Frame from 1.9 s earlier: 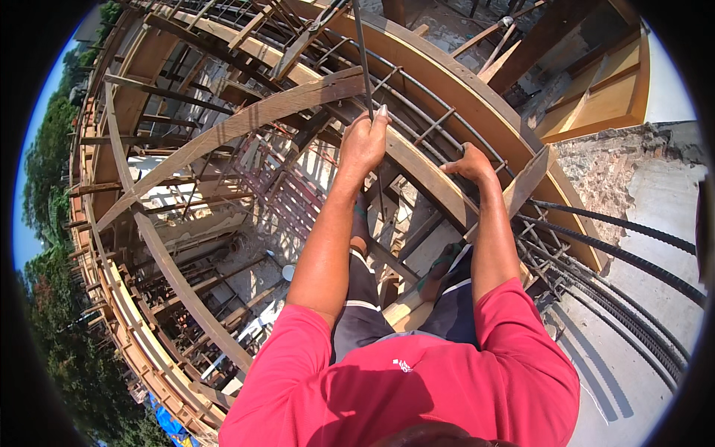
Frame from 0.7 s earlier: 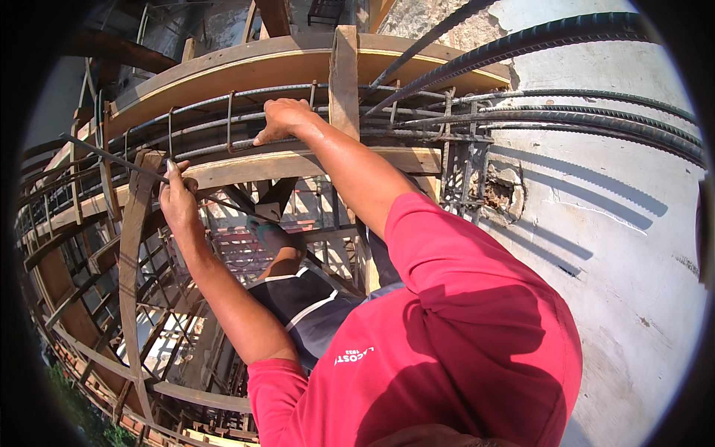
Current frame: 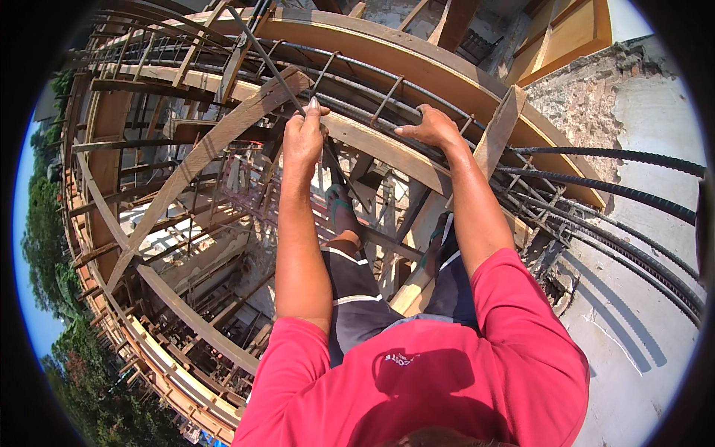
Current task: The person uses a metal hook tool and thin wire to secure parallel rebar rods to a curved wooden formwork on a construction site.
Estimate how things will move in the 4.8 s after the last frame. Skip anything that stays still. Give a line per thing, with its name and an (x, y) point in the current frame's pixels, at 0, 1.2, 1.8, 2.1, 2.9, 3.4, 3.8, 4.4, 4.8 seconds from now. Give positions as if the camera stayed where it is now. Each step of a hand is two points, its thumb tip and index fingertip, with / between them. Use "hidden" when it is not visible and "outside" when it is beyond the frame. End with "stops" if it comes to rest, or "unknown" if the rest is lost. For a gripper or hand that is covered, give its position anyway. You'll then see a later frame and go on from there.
long metal hook rod: (299, 108) (280, 141) (316, 140) (314, 134) (323, 117) (333, 106) (339, 98) (331, 109) (290, 147)
left hand: (313, 103)/(328, 113) (297, 129)/(317, 134) (312, 119)/(326, 128) (310, 115)/(325, 124) (321, 100)/(332, 111) (330, 95)/(340, 107) (344, 97)/(355, 113) (357, 107)/(369, 124) (320, 125)/(345, 133)
right hand: (400, 135)/(423, 110) (400, 123)/(421, 104) (395, 123)/(413, 113) (391, 122)/(409, 114) (392, 121)/(407, 113) (399, 125)/(412, 122) (405, 126)/(418, 118) (415, 119)/(431, 101) (384, 193)/(389, 175)

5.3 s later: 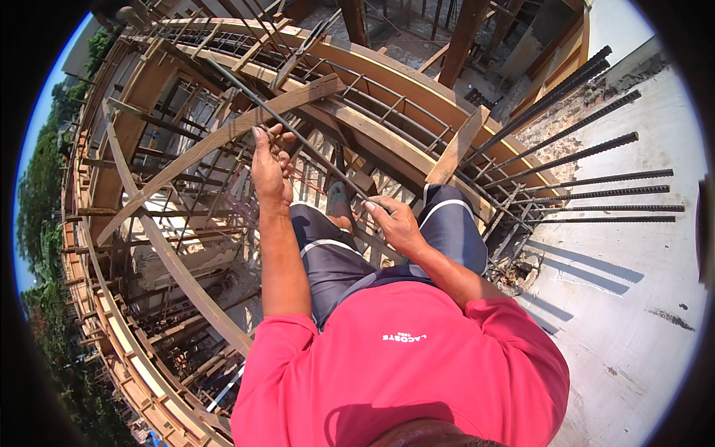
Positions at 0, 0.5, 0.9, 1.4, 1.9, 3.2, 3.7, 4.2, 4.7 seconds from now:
long metal hook rod: (295, 133) (392, 99) (375, 84) (362, 93) stops
thin tie wire: hidden hidden hidden hidden (353, 214) (400, 220) (412, 210) (412, 172) (420, 155)
left hand: (258, 130)/(282, 127) (191, 180)/(200, 159) (212, 167)/(222, 153) (317, 189)/(331, 190) (349, 211)/(358, 218) (381, 224)/(386, 226) (399, 217)/(399, 216) (405, 179)/(406, 184) (416, 159)/(416, 165)
right hand: (371, 202)/(365, 203) (390, 148)/(388, 149) (360, 109)/(359, 110) (365, 114)/(372, 107) (368, 211)/(350, 200) (417, 222)/(418, 214) (425, 215)/(425, 211) (420, 172)/(426, 171) (426, 150)/(432, 152)

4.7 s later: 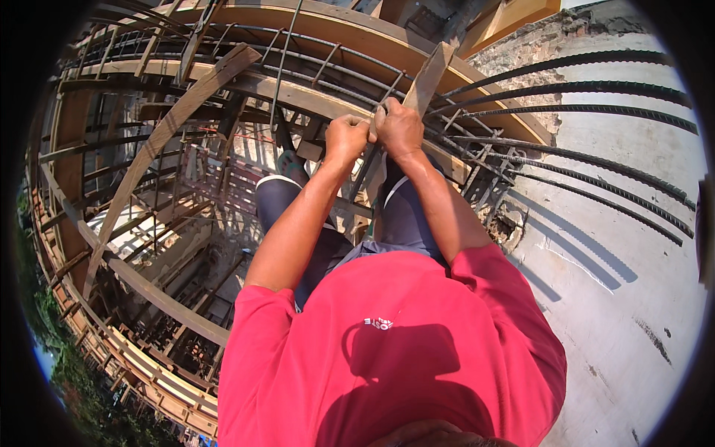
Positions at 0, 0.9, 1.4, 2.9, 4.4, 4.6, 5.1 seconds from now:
thin tie wire: (372, 115) (393, 103) (401, 87) (397, 97) (404, 92) (400, 89) (401, 84)
left hand: (368, 121)/(368, 129) (363, 96)/(361, 100) (375, 92)/(380, 90) (386, 93)/(382, 89) (389, 95)/(389, 99) (378, 89)/(376, 91) (380, 89)/(378, 90)
right hand: (379, 108)/(386, 109) (421, 98)/(419, 85) (420, 78)/(418, 67) (408, 94)/(416, 95) (415, 97)/(417, 96) (411, 87)/(412, 88) (412, 77)/(407, 72)

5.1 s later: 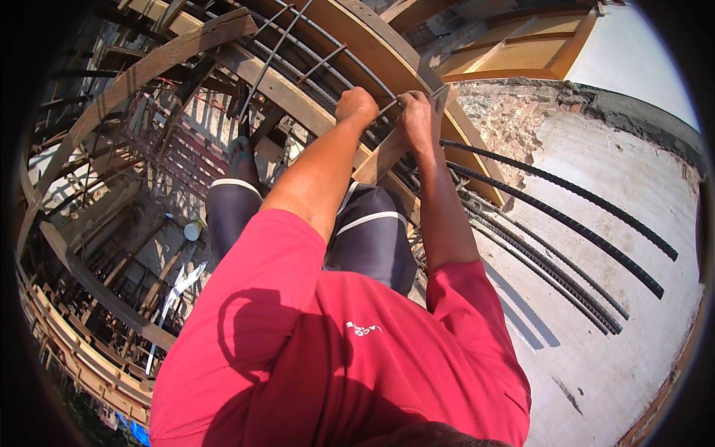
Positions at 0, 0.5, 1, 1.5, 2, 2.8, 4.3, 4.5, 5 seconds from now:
thin tie wire: (390, 107) (388, 105) (371, 92) (356, 109) (346, 114) (337, 99) (379, 136) (379, 130) (369, 117)
left hand: (365, 104)/(361, 103) (359, 99)/(355, 99) (360, 93)/(363, 98) (341, 115)/(335, 114) (326, 102)/(316, 101) (322, 107)/(316, 108) (360, 113)/(355, 116) (355, 110)/(355, 118) (355, 108)/(353, 114)
right hand: (406, 106)/(401, 98) (402, 107)/(404, 97) (383, 87)/(377, 78) (378, 105)/(370, 100) (415, 115)/(419, 90) (354, 97)/(355, 102) (411, 158)/(410, 141) (410, 154)/(412, 136) (396, 112)/(397, 110)

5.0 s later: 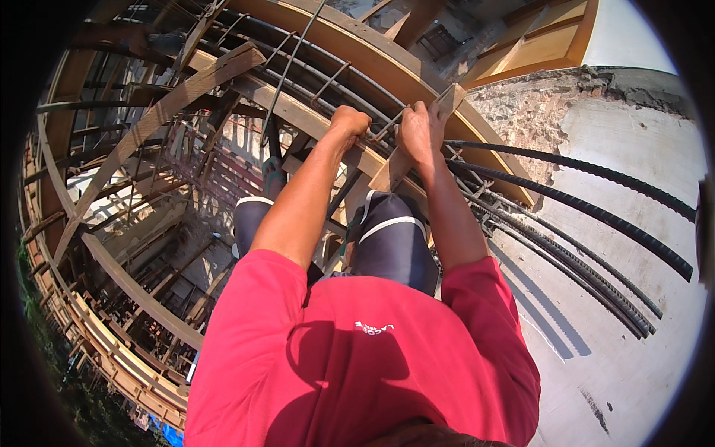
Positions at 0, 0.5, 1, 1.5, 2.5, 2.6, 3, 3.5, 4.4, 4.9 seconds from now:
thin tie wire: (383, 129) (386, 125) (387, 124) (389, 124) (388, 129) (389, 129) (394, 148) (379, 190) (397, 199) (364, 171)
left hand: (370, 121)/(368, 127) (370, 124)/(368, 129) (370, 123)/(368, 129) (369, 121)/(366, 123) (389, 121)/(392, 124) (388, 124)/(394, 126) (398, 136)/(404, 133) (390, 145)/(392, 148) (384, 117)/(380, 114) (405, 130)/(394, 122)
right hand: (407, 120)/(409, 119) (407, 120)/(409, 121) (405, 121)/(410, 121) (404, 122)/(407, 120) (389, 138)/(388, 134) (384, 146)/(382, 139) (401, 140)/(391, 132) (403, 126)/(397, 129) (404, 154)/(408, 148) (381, 136)/(376, 140)

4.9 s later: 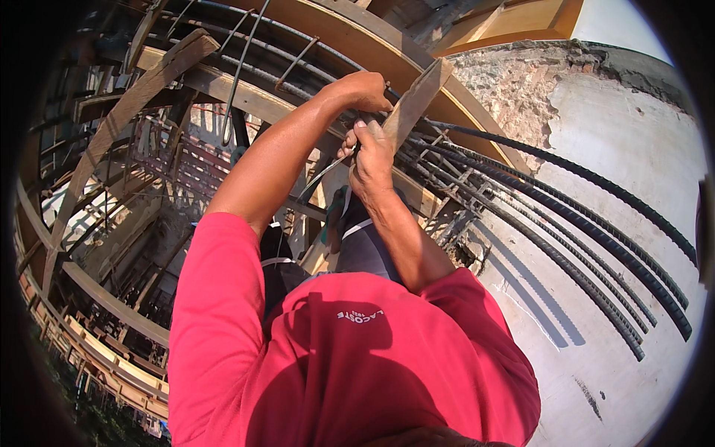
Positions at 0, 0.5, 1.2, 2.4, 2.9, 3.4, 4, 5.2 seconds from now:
thin tie wire: (341, 160) (354, 159) (365, 192) (345, 229) (326, 233) (358, 219) (386, 229) (408, 236)
black-handled pincers: hidden outside outside outside outside (475, 36) (393, 72) (408, 86)
left hand: (384, 110)/(371, 101) (377, 109)/(365, 108) (364, 107)/(372, 111) (371, 143)/(383, 137) (358, 149)/(374, 141) (378, 145)/(382, 150) (395, 154)/(401, 156) (413, 150)/(415, 150)
right hand: (357, 120)/(352, 125) (367, 132)/(365, 120) (387, 163)/(377, 142) (178, 7)/outside outside unknown

